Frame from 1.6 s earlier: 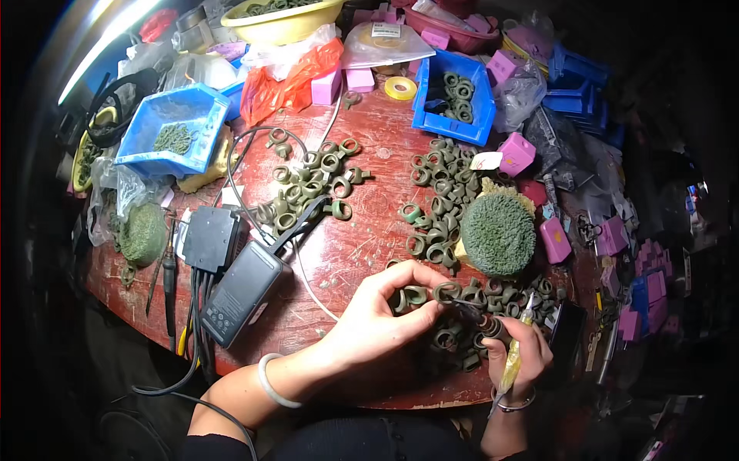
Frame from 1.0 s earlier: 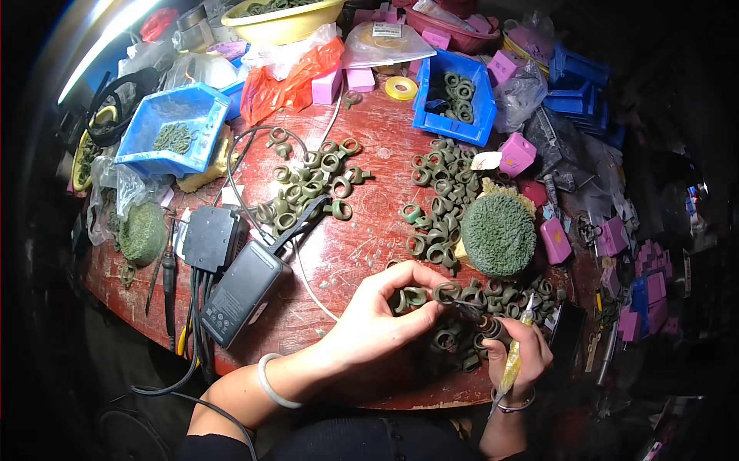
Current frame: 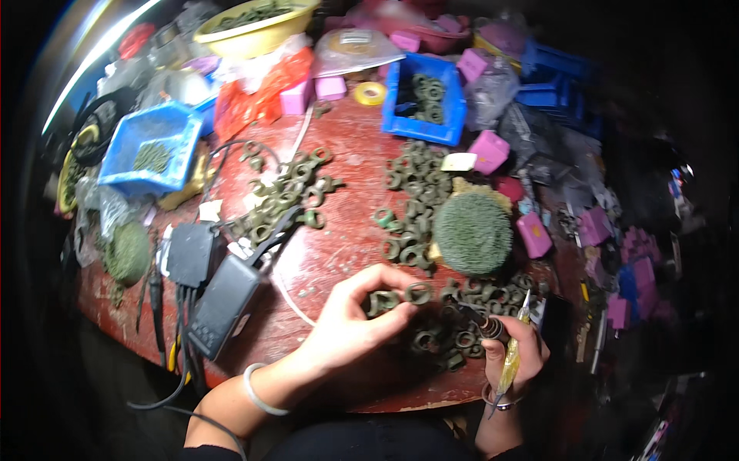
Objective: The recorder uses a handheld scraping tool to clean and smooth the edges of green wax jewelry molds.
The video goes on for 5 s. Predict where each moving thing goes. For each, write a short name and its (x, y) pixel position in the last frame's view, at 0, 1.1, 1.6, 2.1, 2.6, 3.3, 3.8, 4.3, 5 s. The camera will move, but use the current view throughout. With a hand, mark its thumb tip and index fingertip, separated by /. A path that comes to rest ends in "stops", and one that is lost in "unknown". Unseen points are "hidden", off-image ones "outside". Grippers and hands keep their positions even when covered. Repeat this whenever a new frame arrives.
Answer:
yellow-handled scraping tool: (512, 357) (490, 326) (495, 317) (468, 322) (456, 327) (480, 340) (483, 335) (496, 312) (441, 317)
black soldering iron: (490, 326) (574, 260) stops
green wax ring mold: (418, 294) (409, 281) (412, 287) (410, 291) (410, 293) (418, 306) (418, 307) (396, 295) (404, 280)
small bunch of green wax rings: (381, 302) (373, 295) (375, 299) (375, 303) (376, 306) (379, 313) (379, 312) (374, 304) (358, 311)
left hand: (408, 309)/(411, 292) (406, 302)/(412, 277) (408, 309)/(411, 286) (416, 311)/(415, 291) (412, 312)/(413, 296) (419, 324)/(422, 306) (418, 325)/(420, 301) (410, 318)/(404, 296) (383, 271)/(384, 265)
right hand: (478, 332)/(501, 314) (442, 319)/(457, 296) (452, 297)/(462, 280) (452, 305)/(461, 301) (435, 314)/(442, 298) (432, 336)/(433, 315) (439, 335)/(436, 317) (477, 310)/(466, 298) (432, 305)/(424, 282)

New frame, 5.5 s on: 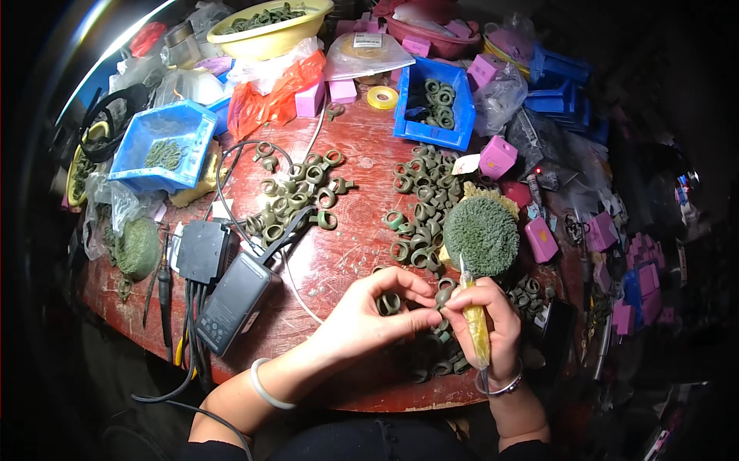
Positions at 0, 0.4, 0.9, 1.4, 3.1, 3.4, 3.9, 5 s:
yellow-handled scraping tool: (476, 326) (471, 341) (496, 338) (499, 346) (505, 335) (503, 334) (501, 336) (562, 308)
green wax ring mold: (443, 297) (437, 312) (431, 291) (436, 304) (426, 296) (427, 297) (428, 301) (412, 301)
small bunch of green wax rings: (388, 303) (395, 317) (385, 304) (388, 309) (382, 304) (384, 306) (385, 307) (378, 305)
left hand: (431, 316)/(426, 294) (435, 329)/(434, 308) (432, 311)/(438, 281) (432, 324)/(434, 292) (430, 320)/(429, 297) (429, 319)/(426, 298) (428, 320)/(426, 299) (421, 321)/(407, 301)
right hand: (441, 309)/(452, 299) (442, 324)/(447, 311) (450, 331)/(466, 310) (447, 336)/(464, 315) (465, 312)/(475, 300) (452, 335)/(459, 320) (461, 333)/(463, 312) (541, 283)/(526, 274)

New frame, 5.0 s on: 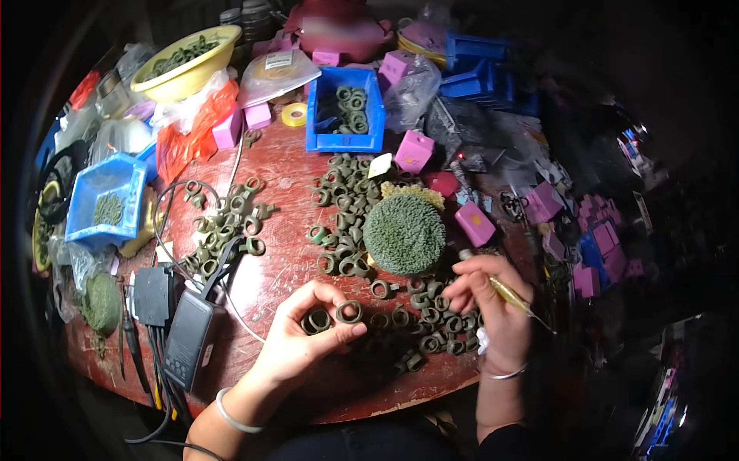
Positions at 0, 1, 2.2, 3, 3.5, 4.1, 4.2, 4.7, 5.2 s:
yellow-handled scraping tool: (506, 293) (490, 324) (466, 338) (529, 312) (548, 260) (449, 316) (446, 329) (441, 340) (447, 339)
black soldering iron: (537, 254) (461, 286) (427, 322) (514, 269) (537, 233) (520, 245) stops
green wax ring mold: (349, 311) (371, 305) (372, 310) (369, 313) (369, 303) (365, 302) (365, 302) (355, 297) (359, 305)
small bunch of green wax rings: (316, 320) (331, 320) (331, 323) (327, 325) (330, 318) (325, 318) (327, 318) (316, 352) (313, 356)
left hand: (361, 330)/(344, 312) (372, 327)/(369, 308) (378, 328)/(369, 308) (369, 332)/(368, 315) (371, 329)/(370, 300) (366, 323)/(371, 300) (367, 321)/(374, 298) (342, 313)/(366, 274) (339, 313)/(373, 286)
right hand: (477, 272)/(462, 266) (461, 297)/(481, 285) (421, 331)/(446, 315) (510, 277)/(519, 274) (540, 241)/(545, 232) (399, 314)/(406, 294) (404, 310)/(413, 293) (391, 341)/(395, 317) (403, 344)/(404, 321)

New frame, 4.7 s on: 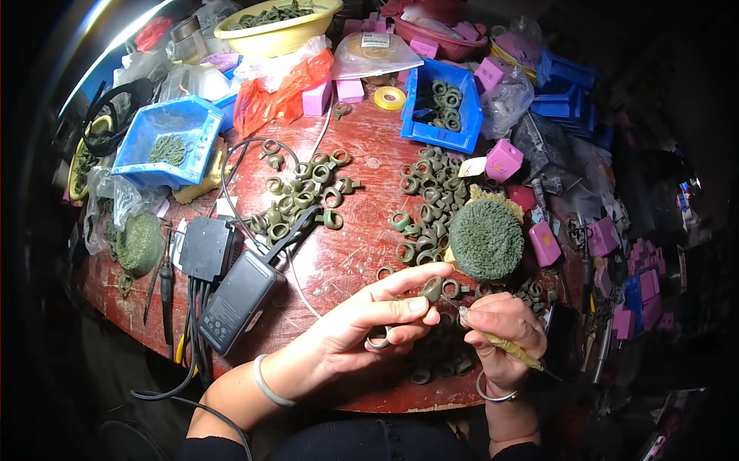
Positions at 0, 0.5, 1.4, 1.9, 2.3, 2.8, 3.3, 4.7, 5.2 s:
yellow-handled scraping tool: (506, 345) (512, 345) (511, 347) (503, 350) (492, 354) (512, 327) (507, 348) (524, 326) (593, 285)
green wax ring mold: (431, 289) (433, 297) (435, 302) (433, 298) (431, 295) (434, 293) (440, 297) (440, 297) (447, 301)
small bunch of green wax rings: (378, 338) (375, 341) (376, 344) (376, 341) (377, 337) (390, 302) (397, 317) (397, 316) (403, 320)
left hand: (419, 302)/(442, 269) (417, 302)/(447, 281) (420, 310)/(450, 285) (416, 305)/(445, 277) (412, 297)/(442, 276) (428, 302)/(433, 289) (441, 322)/(444, 305) (436, 321)/(442, 301) (443, 326)/(446, 303)
right hand: (457, 339)/(469, 315) (469, 344)/(476, 320) (464, 344)/(472, 319) (454, 345)/(464, 323) (444, 347)/(449, 325) (473, 315)/(479, 295) (460, 337)/(473, 319) (484, 301)/(495, 285) (580, 275)/(593, 274)

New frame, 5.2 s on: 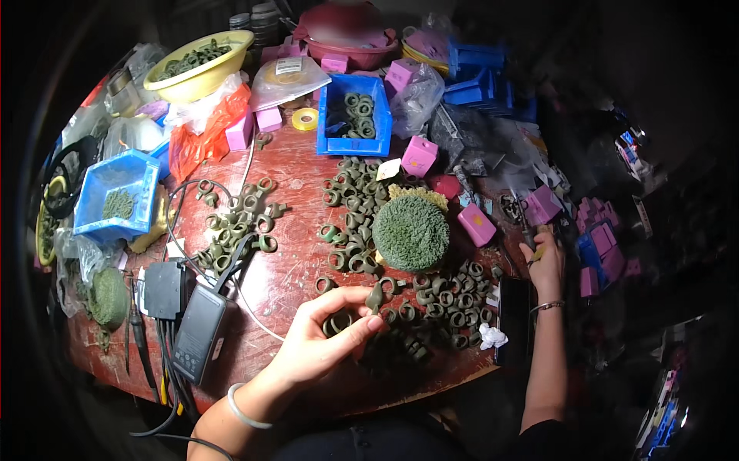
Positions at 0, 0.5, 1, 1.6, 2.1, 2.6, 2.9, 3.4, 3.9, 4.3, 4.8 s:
yellow-handled scraping tool: (539, 251) (539, 303) (528, 307) (520, 346) (516, 346) (512, 350) (512, 351) (518, 351) (515, 349) (520, 352) (550, 255)
black soldering iron: (530, 240) (498, 269) (494, 274) (464, 318) (461, 318) (457, 321) (457, 322) (463, 321) (461, 318) (463, 329) (536, 233)
right hand: (523, 245)/(537, 241) (511, 275)/(522, 270) (504, 279)/(521, 274) (476, 334)/(500, 308) (473, 331)/(498, 310) (469, 336)/(495, 313) (471, 337)/(494, 313) (477, 336)/(502, 313) (474, 333)/(499, 309) (475, 340)/(500, 316) (538, 241)/(542, 240)

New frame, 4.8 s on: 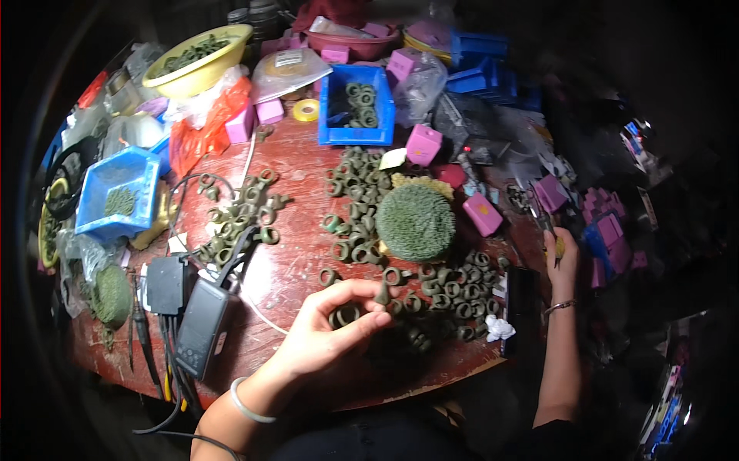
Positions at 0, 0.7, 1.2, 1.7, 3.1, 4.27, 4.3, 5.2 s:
yellow-handled scraping tool: (559, 247) (461, 306) (452, 312) (446, 299) (435, 310) (440, 318) (440, 319) (454, 318)
black soldering iron: (545, 225) (526, 225) stops
right hand: (547, 233)/(551, 232) (435, 313)/(430, 272) (404, 311)/(407, 290) (402, 299)/(407, 277) (395, 296)/(400, 280) (395, 320)/(399, 296) (395, 320)/(399, 297) (400, 323)/(406, 300)

